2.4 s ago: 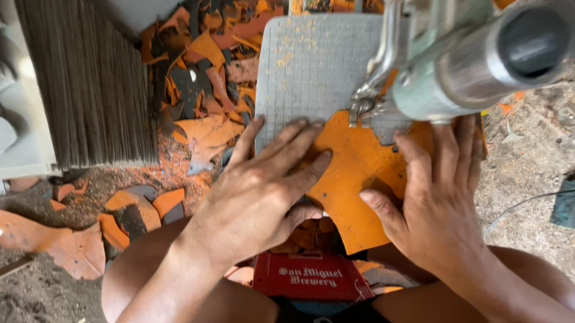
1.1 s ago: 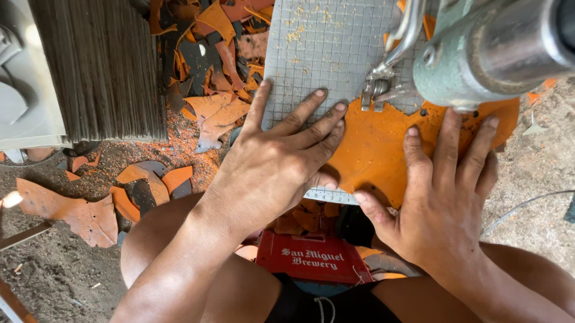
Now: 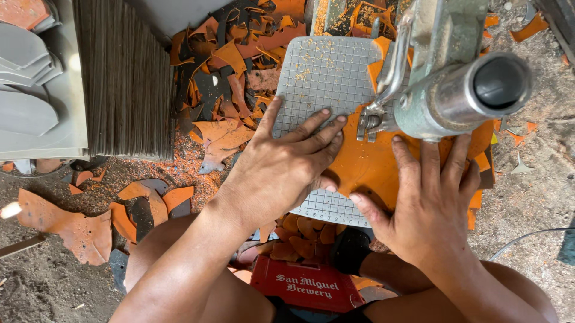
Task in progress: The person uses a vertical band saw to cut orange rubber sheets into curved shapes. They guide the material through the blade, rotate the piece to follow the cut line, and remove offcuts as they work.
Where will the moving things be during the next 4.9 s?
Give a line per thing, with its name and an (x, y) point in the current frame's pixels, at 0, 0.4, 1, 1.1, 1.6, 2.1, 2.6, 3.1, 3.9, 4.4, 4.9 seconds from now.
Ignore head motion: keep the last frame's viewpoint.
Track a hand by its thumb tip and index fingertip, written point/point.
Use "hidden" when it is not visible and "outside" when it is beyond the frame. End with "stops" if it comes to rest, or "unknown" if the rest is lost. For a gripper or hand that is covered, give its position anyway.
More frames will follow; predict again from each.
orange rubber sheet: (391, 161) (386, 161) (389, 153) (388, 153) (376, 147) (374, 133) (368, 88) (370, 65) (368, 57) (359, 58) (341, 61)
left hand: (333, 190)/(336, 140) (334, 188)/(337, 136) (338, 178)/(334, 130) (339, 177)/(334, 128) (343, 171)/(332, 122) (343, 169)/(331, 118) (347, 163)/(324, 113) (350, 156)/(320, 108) (319, 144)/(318, 108) (324, 142)/(315, 117) (321, 133)/(311, 116)
right hand: (354, 199)/(400, 141) (355, 193)/(400, 127) (360, 180)/(400, 118) (368, 168)/(398, 116) (390, 140)/(396, 121) (398, 135)/(398, 126) (413, 118)/(409, 99) (411, 94)/(413, 65) (441, 57)/(431, 10) (396, 29)/(390, 19) (400, 7)/(382, 6)

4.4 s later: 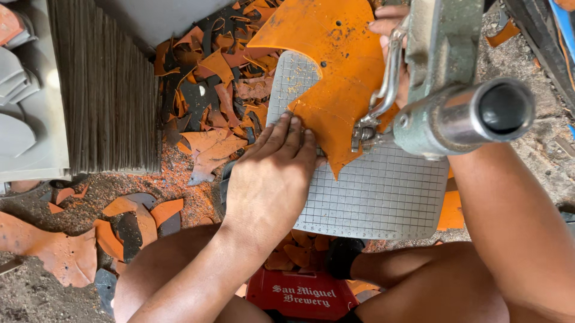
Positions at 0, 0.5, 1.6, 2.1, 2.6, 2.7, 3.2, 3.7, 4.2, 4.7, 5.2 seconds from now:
orange rubber sheet: (346, 72) (328, 75) (293, 85) (281, 122) (279, 122) (279, 121) (278, 113) (273, 109) (274, 107) (272, 97) (286, 106)
left hand: (315, 158)/(305, 132) (311, 148)/(301, 131) (327, 172)/(342, 109) (346, 186)/(334, 120) (346, 193)/(341, 107) (345, 191)/(340, 104) (348, 178)/(331, 96) (347, 171)/(329, 89) (345, 165)/(325, 85) (349, 152)/(322, 73) (292, 123)/(251, 58)
right hand: (382, 40)/(376, 31) (385, 19)/(367, 19) (346, 29)/(352, 30) (366, 194)/(375, 177) (373, 179)/(383, 169) (372, 176)/(384, 164) (376, 162)/(386, 152) (376, 156)/(387, 145) (374, 150)/(387, 133) (383, 131)/(398, 121) (311, 212)/(332, 160)

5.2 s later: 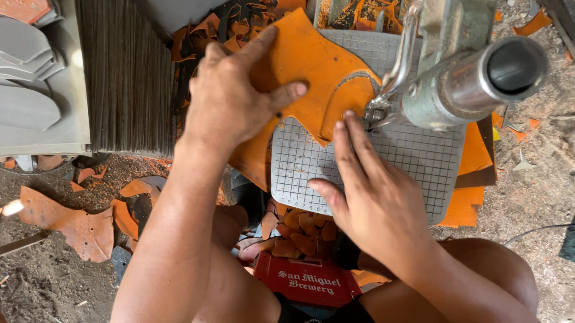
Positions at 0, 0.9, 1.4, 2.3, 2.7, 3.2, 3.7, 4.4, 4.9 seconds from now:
orange rubber sheet: (296, 81) (318, 190) (454, 156) (409, 128) (403, 130) (410, 138) (436, 140) (459, 153) (388, 211)
thin orange rubber offcut strip: hidden hidden hidden hidden hidden hidden hidden (372, 85) (345, 43)
left hand: (302, 100)/(266, 34) (284, 172)/(252, 151) (322, 178)/(332, 166) (340, 141)/(345, 128) (338, 134)/(348, 120) (349, 116)/(348, 99) (359, 105)/(352, 88) (369, 74)/(362, 57) (366, 244)/(353, 167)
right hand: (316, 185)/(339, 134) (342, 225)/(347, 182) (372, 205)/(422, 139) (380, 155)/(401, 97) (381, 154)/(398, 90) (382, 160)/(406, 97) (377, 158)/(419, 99) (369, 150)/(435, 110) (386, 206)/(428, 155)

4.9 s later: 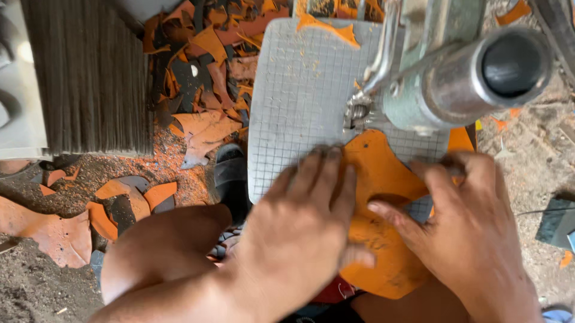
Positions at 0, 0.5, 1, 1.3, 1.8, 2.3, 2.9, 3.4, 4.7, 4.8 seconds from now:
orange rubber sheet: (377, 215) (365, 213) (362, 212) (356, 209) (356, 202) (345, 195) (350, 185) (350, 170) (333, 141) (331, 139)
left hand: (355, 253)/(338, 171) (354, 278)/(347, 199) (355, 280)/(344, 194) (342, 285)/(339, 190) (334, 277)/(339, 184) (326, 254)/(327, 204) (336, 243)/(332, 188) (333, 242)/(331, 169) (330, 240)/(310, 170) (325, 237)/(306, 167)
right hand: (375, 209)/(417, 153) (369, 187)/(371, 156) (368, 181)/(366, 152) (363, 257)/(369, 180) (354, 250)/(371, 193) (358, 226)/(370, 185) (366, 211)/(371, 173) (359, 198)/(373, 160) (386, 174)/(378, 131) (386, 172)/(378, 132)

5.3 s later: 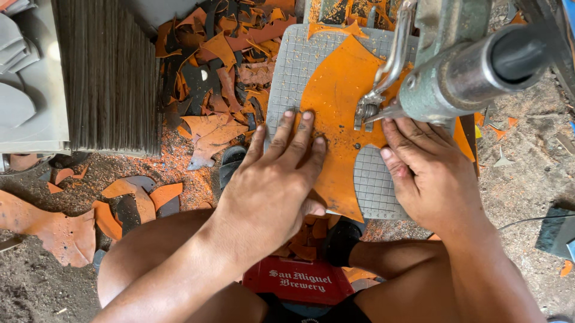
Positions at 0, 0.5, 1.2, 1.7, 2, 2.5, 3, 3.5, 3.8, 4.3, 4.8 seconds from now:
orange rubber sheet: (341, 121) (338, 112) (336, 100) (342, 89) (346, 85) (347, 77) (347, 71) (351, 62) (353, 57) (355, 54) (357, 17)
left hand: (319, 211)/(318, 141) (300, 188)/(318, 123) (276, 154)/(310, 89) (274, 108)/(288, 44) (336, 175)/(320, 109) (343, 150)/(318, 98) (344, 146)/(321, 87) (346, 137)/(325, 76) (349, 135)/(328, 70) (352, 134)/(336, 64) (354, 92)/(331, 22)
right hand: (385, 151)/(386, 122) (377, 149)/(383, 122) (372, 163)/(387, 123) (378, 166)/(395, 112) (370, 167)/(392, 104) (370, 156)/(391, 96) (375, 156)/(398, 87) (378, 144)/(402, 62) (381, 139)/(397, 64) (379, 135)/(392, 62) (388, 95)/(411, 60)

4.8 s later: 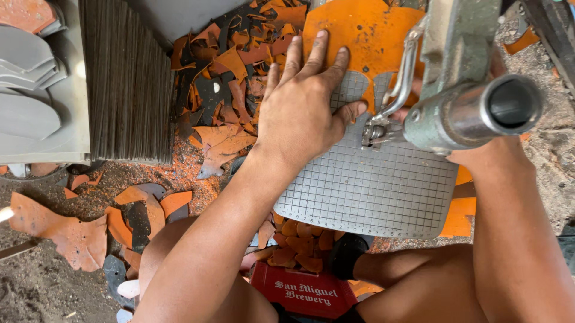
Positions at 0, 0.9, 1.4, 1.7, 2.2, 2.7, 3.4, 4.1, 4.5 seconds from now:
orange rubber sheet: (367, 43) (294, 139) (329, 243) (358, 210) (380, 183) (388, 173) (391, 170) (393, 170) (387, 166)
left hand: (364, 113)/(342, 48) (299, 185)/(280, 141) (295, 219)/(298, 190) (310, 283)/(319, 220) (354, 251)/(345, 207) (373, 241)/(358, 201) (368, 232)/(359, 192) (361, 223)/(357, 184) (353, 218)/(354, 178)
right hand: (396, 115)/(418, 82) (347, 231)/(352, 191) (350, 242)/(350, 201) (383, 190)/(410, 158) (390, 230)/(409, 154) (409, 216)/(408, 147) (405, 212)/(411, 146) (403, 209)/(415, 147) (399, 206)/(413, 146)

